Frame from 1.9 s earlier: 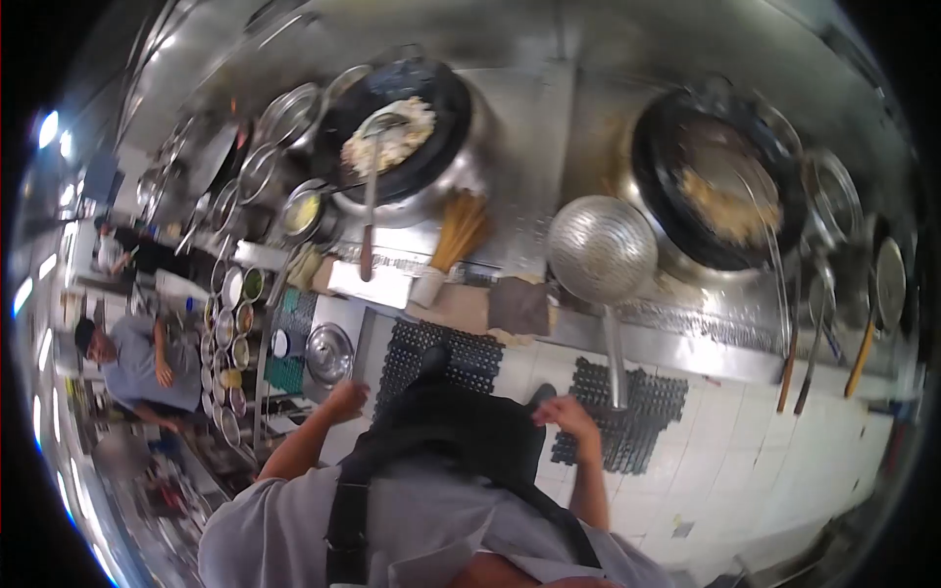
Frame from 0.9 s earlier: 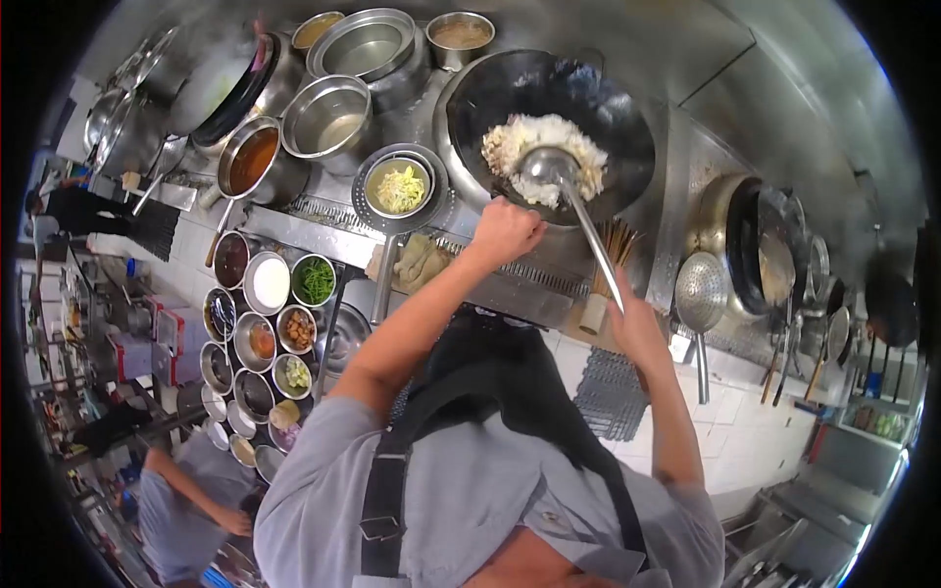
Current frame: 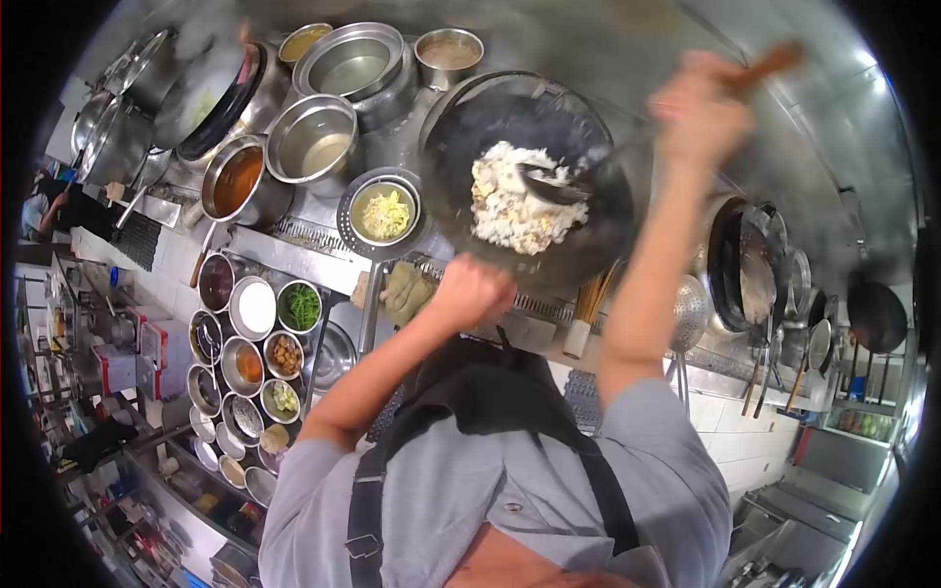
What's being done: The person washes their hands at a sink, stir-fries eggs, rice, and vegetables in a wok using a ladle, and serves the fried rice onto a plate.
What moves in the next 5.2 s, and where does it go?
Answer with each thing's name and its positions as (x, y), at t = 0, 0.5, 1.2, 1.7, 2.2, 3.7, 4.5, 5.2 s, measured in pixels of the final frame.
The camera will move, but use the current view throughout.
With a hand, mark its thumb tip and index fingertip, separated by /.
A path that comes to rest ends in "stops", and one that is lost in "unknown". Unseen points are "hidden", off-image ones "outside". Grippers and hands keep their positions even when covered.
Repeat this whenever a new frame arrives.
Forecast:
black wok: (526, 188) (530, 184) (525, 217) (531, 194) (541, 177) (546, 153) (546, 153) (544, 162)
steel ladle with wooden handle: (632, 144) (576, 148) (647, 164) (633, 133) (566, 133) (599, 108) (542, 125) (604, 157)
left hand: (507, 299)/(489, 297) (505, 290)/(493, 286) (512, 310)/(493, 308) (513, 292)/(495, 290) (509, 285)/(493, 283) (405, 284)/(389, 260) (408, 312)/(403, 279) (534, 252)/(521, 255)
right hand: (694, 55)/(688, 61) (583, 76)/(590, 81) (631, 105)/(637, 98) (637, 50)/(635, 65) (574, 79)/(579, 80) (600, 63)/(595, 67) (548, 107)/(542, 102) (614, 115)/(607, 114)

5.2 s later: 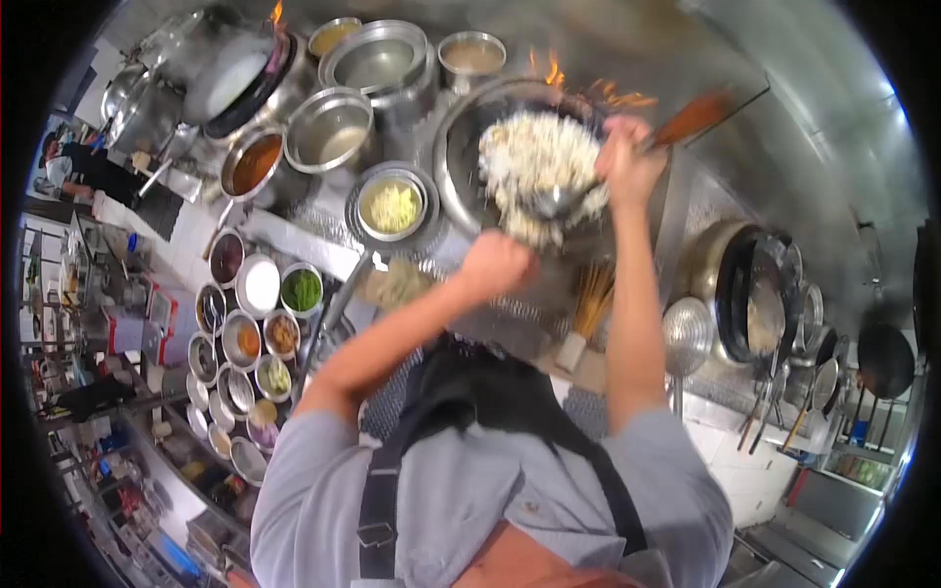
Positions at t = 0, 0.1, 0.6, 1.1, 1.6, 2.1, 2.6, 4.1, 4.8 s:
black wok: (547, 169) (537, 178) (537, 178) (524, 195) (517, 214) (509, 217) (515, 203) (535, 182) (514, 210)
steel ladle with wooden handle: (610, 169) (574, 159) (540, 111) (587, 123) (580, 110) (625, 124) (655, 163) (527, 109) (627, 130)
left hand: (528, 258)/(515, 260) (517, 263)/(501, 266) (488, 280)/(472, 277) (470, 301)/(457, 295) (464, 317)/(449, 311) (477, 314)/(463, 309) (480, 295)/(467, 289) (493, 291)/(479, 287) (484, 312)/(467, 307)
right hand: (614, 123)/(607, 122) (578, 110)/(575, 114) (525, 81)/(536, 112) (565, 74)/(569, 90) (552, 48)/(557, 65) (595, 59)/(601, 84) (635, 98)/(629, 100) (511, 79)/(519, 88) (608, 63)/(610, 80)

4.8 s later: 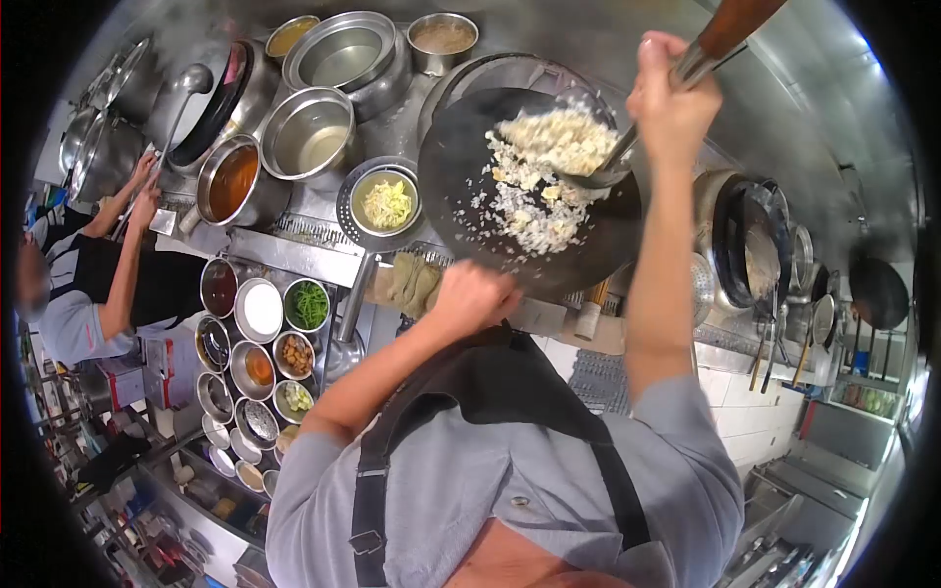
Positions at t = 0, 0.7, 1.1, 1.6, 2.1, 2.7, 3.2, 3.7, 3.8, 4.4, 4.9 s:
black wok: (529, 191) (533, 169) (530, 168) (526, 187) (525, 196) (537, 167) (543, 152) (541, 165) (527, 187) (524, 196) (543, 134)
steel ladle with wooden handle: (654, 110) (598, 94) (585, 101) (633, 106) (609, 91) (555, 120) (559, 107) (561, 101) (625, 97) (639, 112) (649, 74)
left hand: (514, 298)/(496, 296) (495, 282)/(483, 278) (500, 285)/(487, 280) (488, 299)/(471, 299) (503, 302)/(488, 298) (526, 263)/(511, 261) (513, 260)/(497, 259) (509, 279)/(491, 278) (492, 299)/(475, 298) (521, 298)/(503, 295) (540, 226)/(524, 227)
right hand: (636, 46)/(631, 60) (573, 41)/(576, 52) (555, 55)/(567, 66) (607, 32)/(604, 34) (575, 32)/(575, 37) (555, 72)/(557, 92) (561, 36)/(571, 53) (542, 62)/(556, 82) (602, 24)/(613, 50) (621, 44)/(611, 54) outside/(651, 2)

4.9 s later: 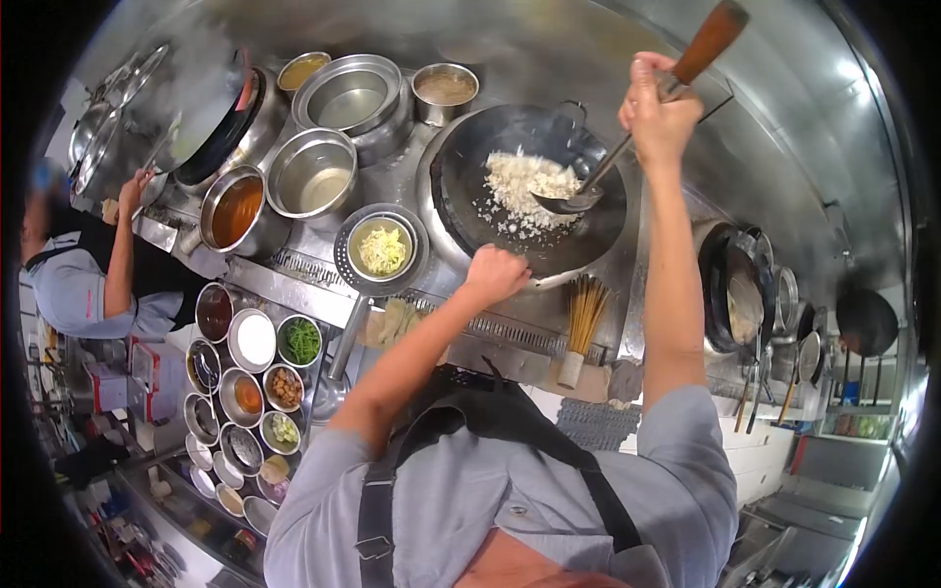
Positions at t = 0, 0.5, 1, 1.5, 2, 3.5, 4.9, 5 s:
black wok: (532, 191) (530, 191) (527, 192) (523, 216) (513, 245) (515, 233) (532, 191) (532, 191)
steel ladle with wooden handle: (629, 140) (614, 151) (591, 150) (594, 185) (577, 210) (616, 193) (600, 174) (573, 180)
left hand: (526, 280)/(511, 279) (528, 274)/(513, 274) (526, 278)/(511, 276) (498, 327)/(483, 325) (484, 349)/(472, 345) (529, 320)/(506, 321) (480, 404)/(478, 400) (497, 402)/(498, 392)
right hand: (640, 66)/(635, 69) (614, 115)/(610, 114) (588, 117)/(585, 115) (584, 108)/(586, 115) (606, 95)/(606, 106) (602, 115)/(596, 125) (611, 113)/(608, 116) (585, 116)/(582, 116)

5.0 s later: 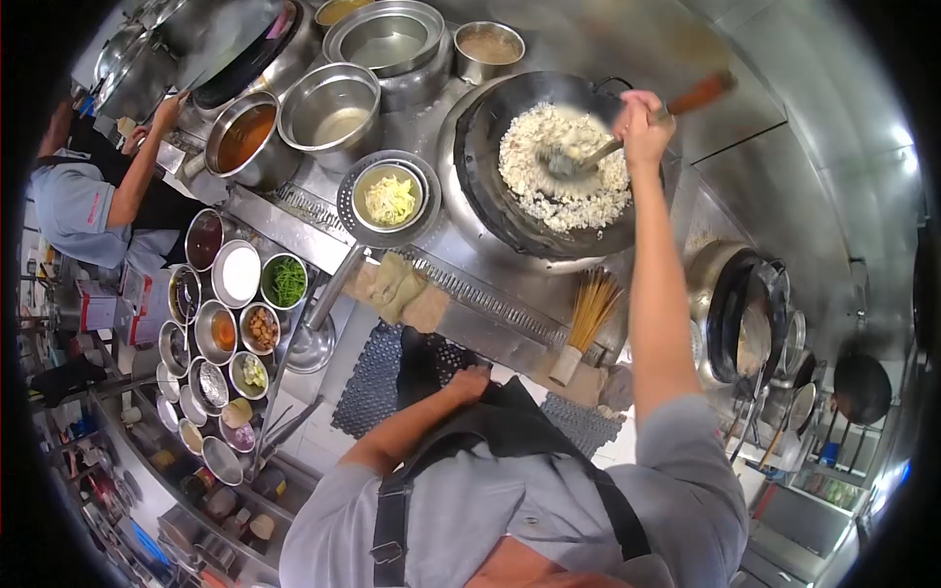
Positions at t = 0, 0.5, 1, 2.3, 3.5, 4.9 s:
steel ladle with wooden handle: (625, 137) (610, 150) (634, 168) (623, 256) stops
small steel bowl for chopped vegetables: (388, 197) (388, 197) (388, 197) (590, 104) outside hidden
seasoning shaker bottle: (237, 413) (237, 413) (237, 413) (237, 413) (237, 413) (409, 160)
left hand: (482, 383)/(484, 373) (503, 391)/(509, 375) (383, 248)/(377, 236) (558, 119)/(589, 95) outside (421, 194)/(399, 155)
right hand: (638, 91)/(635, 91) (593, 105)/(586, 107) (641, 143)/(634, 145) (629, 348)/(646, 309) (337, 471)/(323, 462) (565, 415)/(567, 400)

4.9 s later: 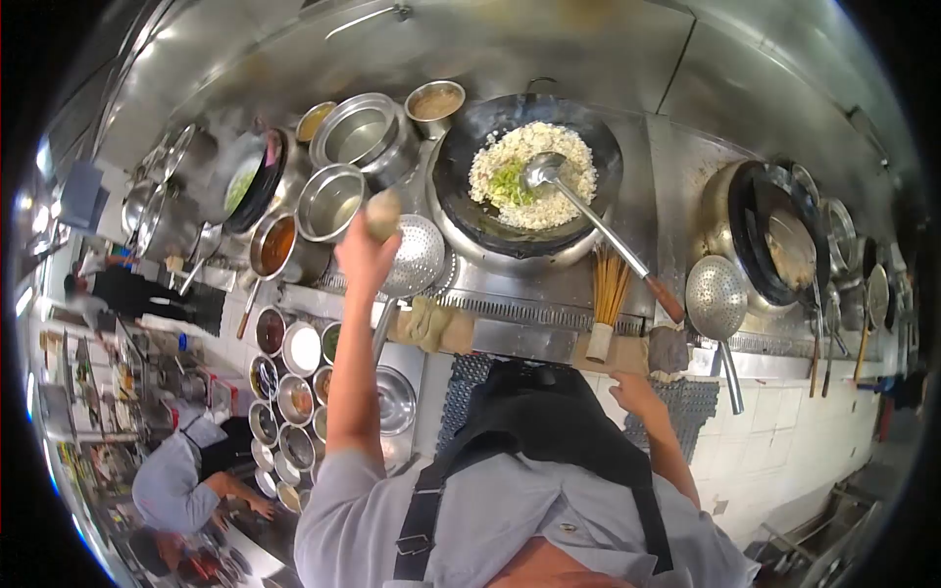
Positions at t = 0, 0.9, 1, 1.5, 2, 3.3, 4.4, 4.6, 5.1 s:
steel ladle with wooden handle: (600, 228) (600, 228) (600, 228) (600, 228) (600, 228) (600, 228) (600, 228) (600, 228) (557, 192)
seasoning shaker bottle: (382, 216) (498, 117) (477, 120) (388, 211) (323, 461) hidden (316, 460) stops
left hand: (399, 236)/(376, 215) (499, 132)/(496, 119) (479, 134)/(477, 123) (404, 217)/(395, 193) (330, 457)/(314, 461) (480, 333)/(463, 304) (431, 331)/(410, 307) (437, 330)/(420, 294) (396, 318)/(417, 312)
right hand: (612, 389)/(612, 375) (587, 445)/(594, 438) (591, 437)/(599, 430) (601, 407)/(601, 398) (635, 425)/(634, 422) (820, 539)/(811, 550) (739, 375)/(739, 377) (634, 268)/(639, 239) (560, 208)/(568, 195)

